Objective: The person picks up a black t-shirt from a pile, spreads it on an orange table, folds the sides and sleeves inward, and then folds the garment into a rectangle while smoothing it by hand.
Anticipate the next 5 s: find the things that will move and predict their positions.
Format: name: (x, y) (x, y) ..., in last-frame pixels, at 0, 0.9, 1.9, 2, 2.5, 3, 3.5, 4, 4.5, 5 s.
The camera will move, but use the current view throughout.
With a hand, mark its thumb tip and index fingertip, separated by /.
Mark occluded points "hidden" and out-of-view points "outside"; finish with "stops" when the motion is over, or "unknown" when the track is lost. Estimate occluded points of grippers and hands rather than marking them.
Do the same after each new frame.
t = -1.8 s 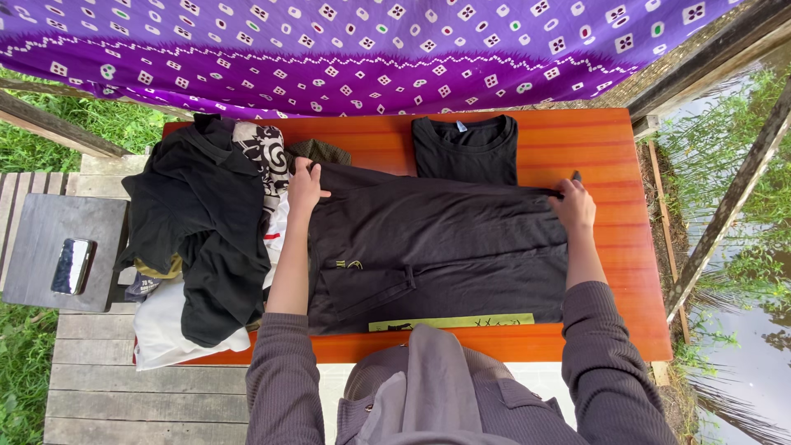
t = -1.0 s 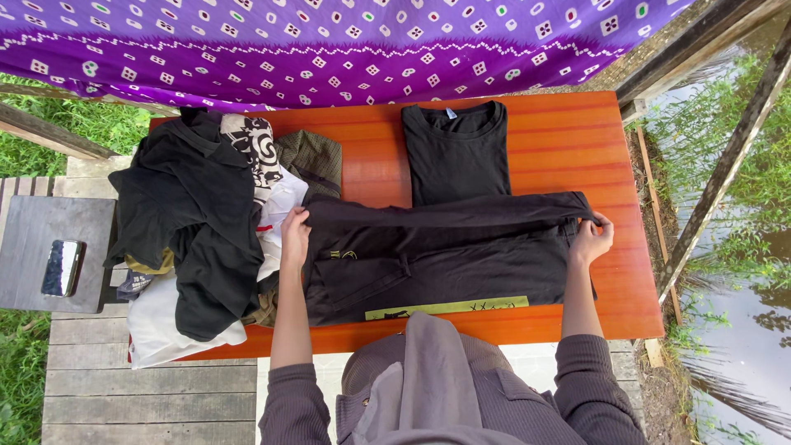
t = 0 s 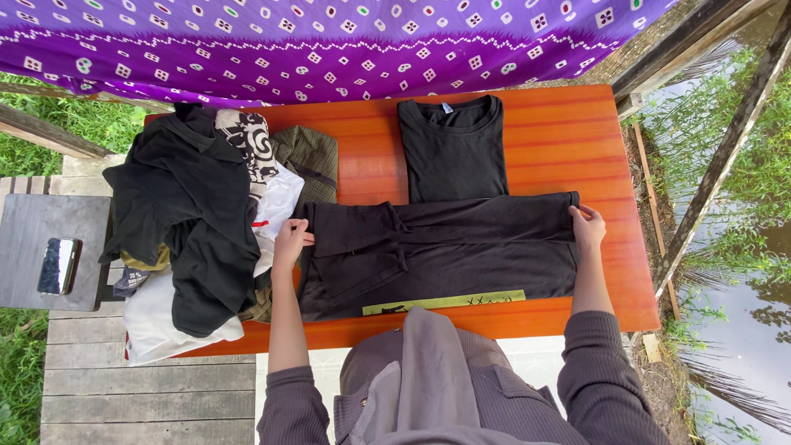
left hand: (306, 221)/(306, 224) (286, 210)/(285, 214) (317, 242)/(309, 238) (323, 243)/(312, 239) (318, 233)/(317, 230) (333, 247)/(325, 242) (332, 249)/(340, 237) (335, 248)/(334, 222) (334, 247)/(326, 246) (327, 241)/(321, 234)
right hand: (569, 202)/(582, 201) (591, 191)/(588, 207) (529, 219)/(540, 212) (484, 219)/(487, 217) (425, 234)/(426, 230) (416, 246)/(418, 232) (401, 231)/(403, 228) (406, 234)/(410, 232) (409, 239)/(415, 234) (408, 244)/(406, 240)

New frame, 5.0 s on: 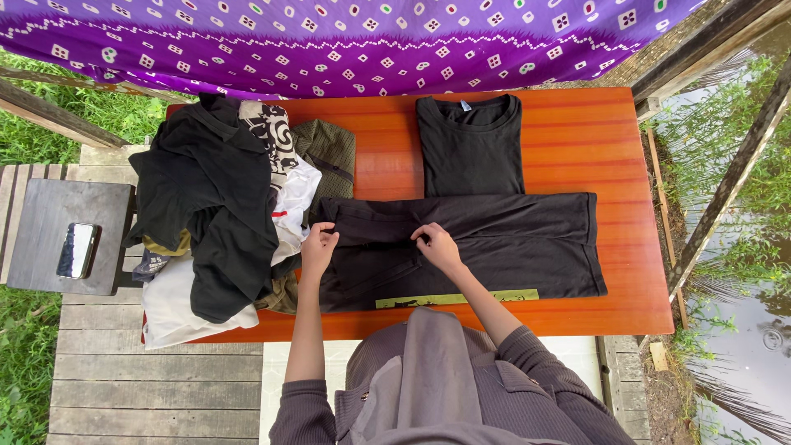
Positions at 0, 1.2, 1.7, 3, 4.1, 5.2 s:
left hand: (337, 234)/(330, 227) (338, 243)/(335, 244) (337, 258)/(321, 247) (337, 240)/(331, 242) (341, 237)/(336, 228) (340, 242)/(339, 227)

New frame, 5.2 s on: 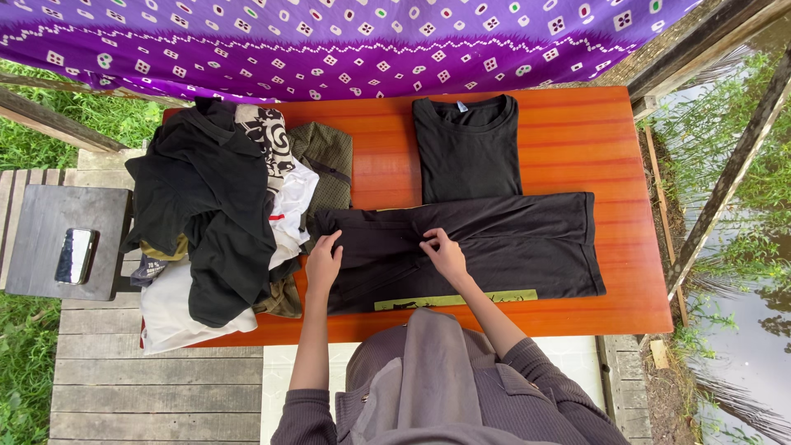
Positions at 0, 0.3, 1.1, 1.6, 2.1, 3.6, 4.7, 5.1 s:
left hand: (340, 244)/(339, 230) (340, 253)/(340, 235) (372, 244)/(368, 225) (426, 250)/(430, 239) (420, 249)/(422, 245) stops
right hand: (421, 245)/(428, 236) (424, 249)/(429, 238) (428, 246)/(434, 237) (494, 238)/(497, 231) (507, 248)/(509, 244) (564, 237)/(566, 238) (578, 234)/(590, 234) (592, 227)/(596, 225)

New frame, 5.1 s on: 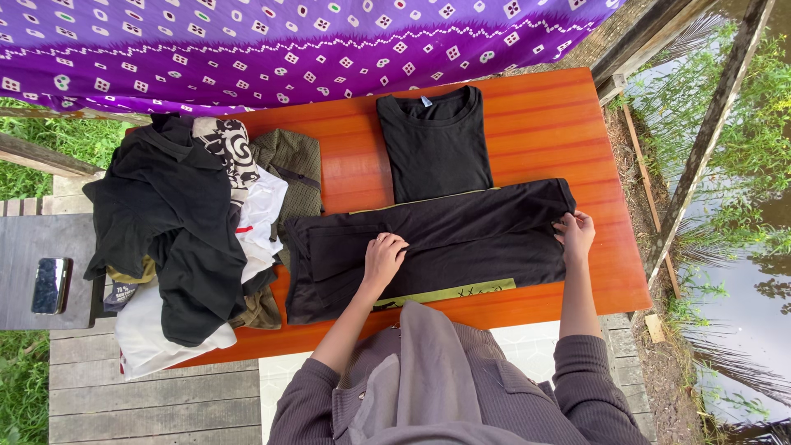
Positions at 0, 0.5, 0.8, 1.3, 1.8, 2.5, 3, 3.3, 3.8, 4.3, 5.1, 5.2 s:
left hand: (404, 250)/(405, 246) (401, 251)/(403, 245) (398, 254)/(402, 248) (395, 252)/(396, 247) (385, 243)/(363, 220) (382, 241)/(358, 220) (380, 239)/(359, 218) (354, 242)/(336, 220) (286, 232)/(278, 240) (295, 265)/(290, 269) stops
right hand: (567, 209)/(570, 207) (569, 203)/(568, 205) (575, 207)/(587, 210) (567, 213)/(581, 211) (450, 228)/(463, 203) (528, 219)/(545, 201) (540, 220)/(549, 203) (554, 202)/(559, 193) (540, 185)/(551, 196) (560, 209)/(579, 211) (570, 216)/(571, 219) (564, 223)/(575, 225)

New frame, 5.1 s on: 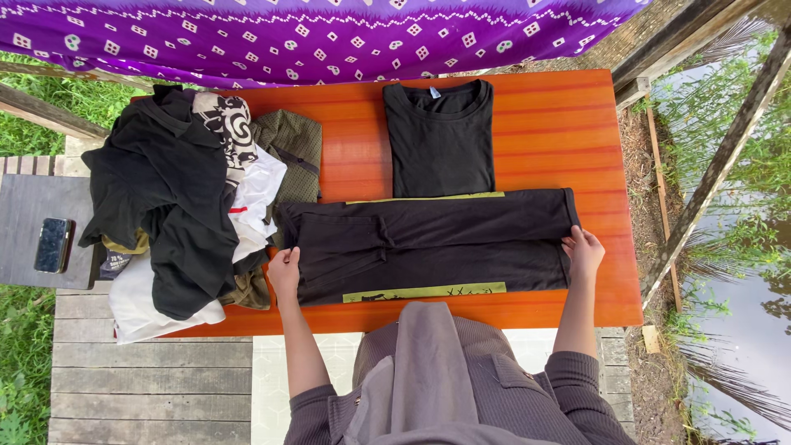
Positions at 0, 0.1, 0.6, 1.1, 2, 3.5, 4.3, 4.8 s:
black t-shirt with green print: (426, 247) (424, 247) (422, 246) (404, 248) (408, 248) (412, 248) stops
left hand: (296, 247)/(292, 251) (296, 249)/(290, 251) (303, 251)/(299, 246) (423, 256)/(425, 254) (428, 263)/(430, 261) (505, 249)/(487, 225) (521, 252)/(509, 224) (524, 283)/(522, 270)
right hand: (575, 219)/(576, 222) (567, 226)/(579, 228) (558, 219)/(556, 229) (483, 248)/(499, 216) (520, 234)/(528, 211) (528, 190)/(526, 183) (543, 186)/(542, 182) (530, 200)/(544, 194)

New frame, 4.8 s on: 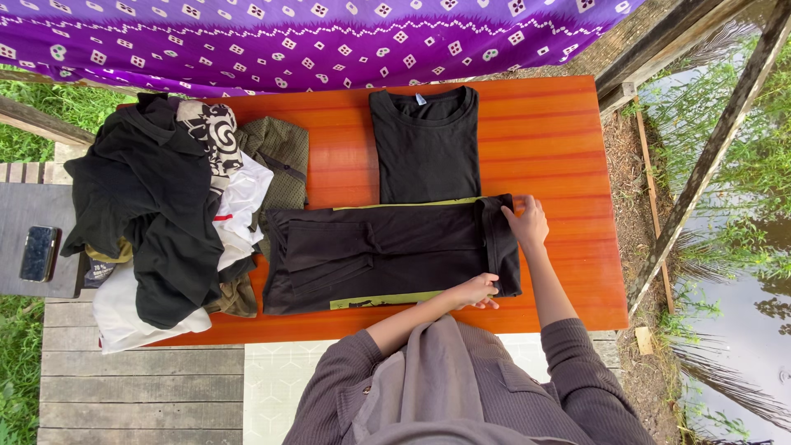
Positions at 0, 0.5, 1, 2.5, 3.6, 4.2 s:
black t-shirt with green print: (392, 255) (391, 256) (390, 256) (377, 253) (345, 255) (343, 259)
left hand: (499, 290)/(498, 277) (492, 295)/(499, 277) (489, 311)/(504, 305) (475, 280)/(481, 245) (286, 288)/(290, 282) (315, 283)/(300, 275)
right hand: (503, 207)/(518, 201) (481, 229)/(486, 206) (512, 251)/(526, 240) (486, 195)/(492, 191) (324, 199)/(326, 198) (314, 210)/(325, 206)

